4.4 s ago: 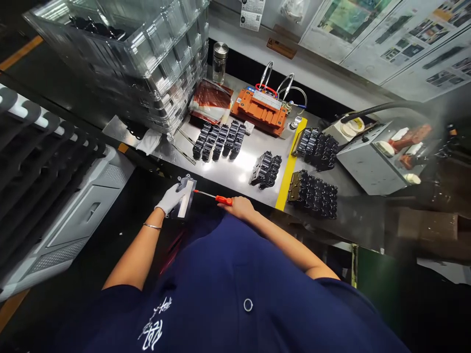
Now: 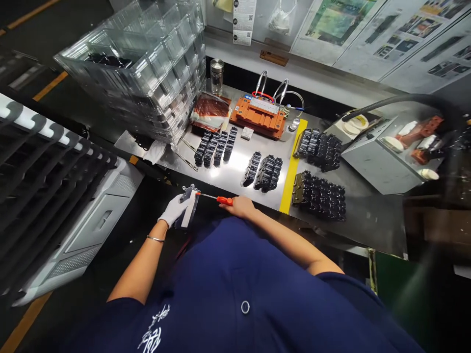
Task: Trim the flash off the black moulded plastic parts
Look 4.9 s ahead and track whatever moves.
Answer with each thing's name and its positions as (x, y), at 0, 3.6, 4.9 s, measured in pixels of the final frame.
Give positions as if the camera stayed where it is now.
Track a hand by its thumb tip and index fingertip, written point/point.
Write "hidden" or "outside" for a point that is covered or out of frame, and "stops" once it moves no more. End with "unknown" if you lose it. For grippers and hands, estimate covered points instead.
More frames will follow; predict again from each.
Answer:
red air blow gun: (223, 200) (218, 212) (229, 208)
stack of black plastic parts: (188, 206) (253, 165) (253, 165)
stack of black plastic parts: (230, 144) (180, 199) (193, 200)
left hand: (193, 199)/(189, 197) (193, 192)/(193, 192) (196, 210)/(194, 204)
right hand: (219, 205)/(232, 208) (217, 223)/(230, 224) (225, 213)/(237, 217)

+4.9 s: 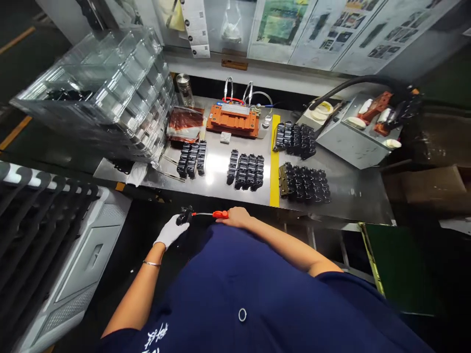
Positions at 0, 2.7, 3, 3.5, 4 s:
stack of black plastic parts: (185, 215) (228, 166) stops
stack of black plastic parts: (201, 157) (185, 215) (183, 210) (185, 218) (189, 216)
left hand: (188, 225)/(185, 219) (191, 197)/(190, 199) (186, 201)/(183, 205) (189, 208)/(187, 208) (186, 224)/(190, 216)

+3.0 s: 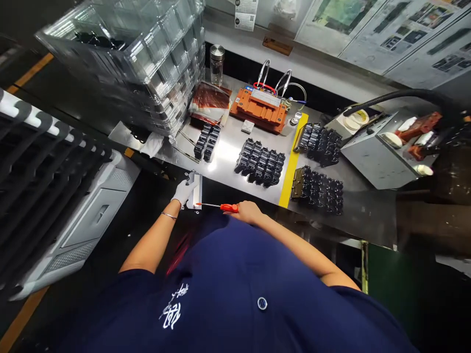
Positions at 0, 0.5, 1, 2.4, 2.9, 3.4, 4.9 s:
red air blow gun: (228, 208) (232, 199) (235, 202) (254, 208) (235, 206) (235, 206) (234, 195)
stack of black plastic parts: (194, 190) (195, 198) (199, 197) (238, 151) stops
stack of black plastic parts: (210, 142) (210, 142) (210, 142) (214, 191) (204, 194) (192, 197) (199, 195)
left hand: (199, 182)/(194, 186) (201, 190)/(198, 189) (194, 204)/(199, 197) (221, 186)/(220, 180) unknown
right hand: (223, 214)/(238, 217) (227, 203)/(240, 208) (231, 207)/(242, 211) (251, 213)/(261, 217) (232, 215)/(245, 217) (232, 213)/(244, 215) (229, 199)/(241, 204)

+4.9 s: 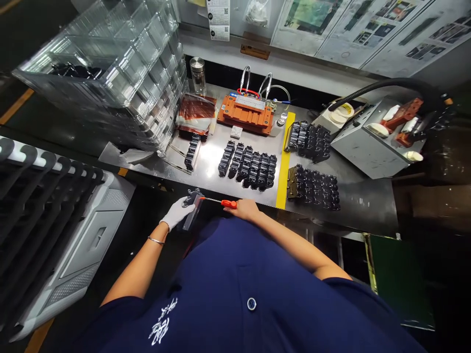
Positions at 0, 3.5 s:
red air blow gun: (228, 204) (226, 220)
stack of black plastic parts: (193, 208) (220, 158)
right hand: (223, 209)/(236, 211) (222, 226)/(238, 225)

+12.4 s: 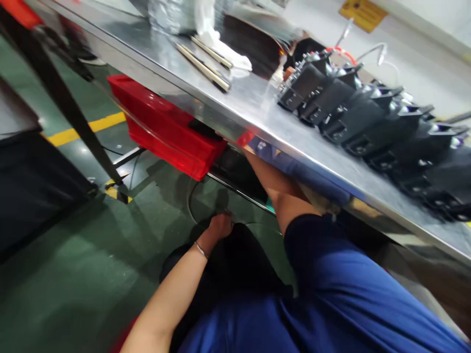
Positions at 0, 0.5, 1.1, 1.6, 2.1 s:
beige fabric bag: hidden hidden (256, 267) (254, 280) (268, 269)
left hand: (230, 223)/(230, 216) (232, 218)/(231, 213) (250, 239)/(242, 223) (241, 256)/(236, 248) (231, 266)/(233, 258)

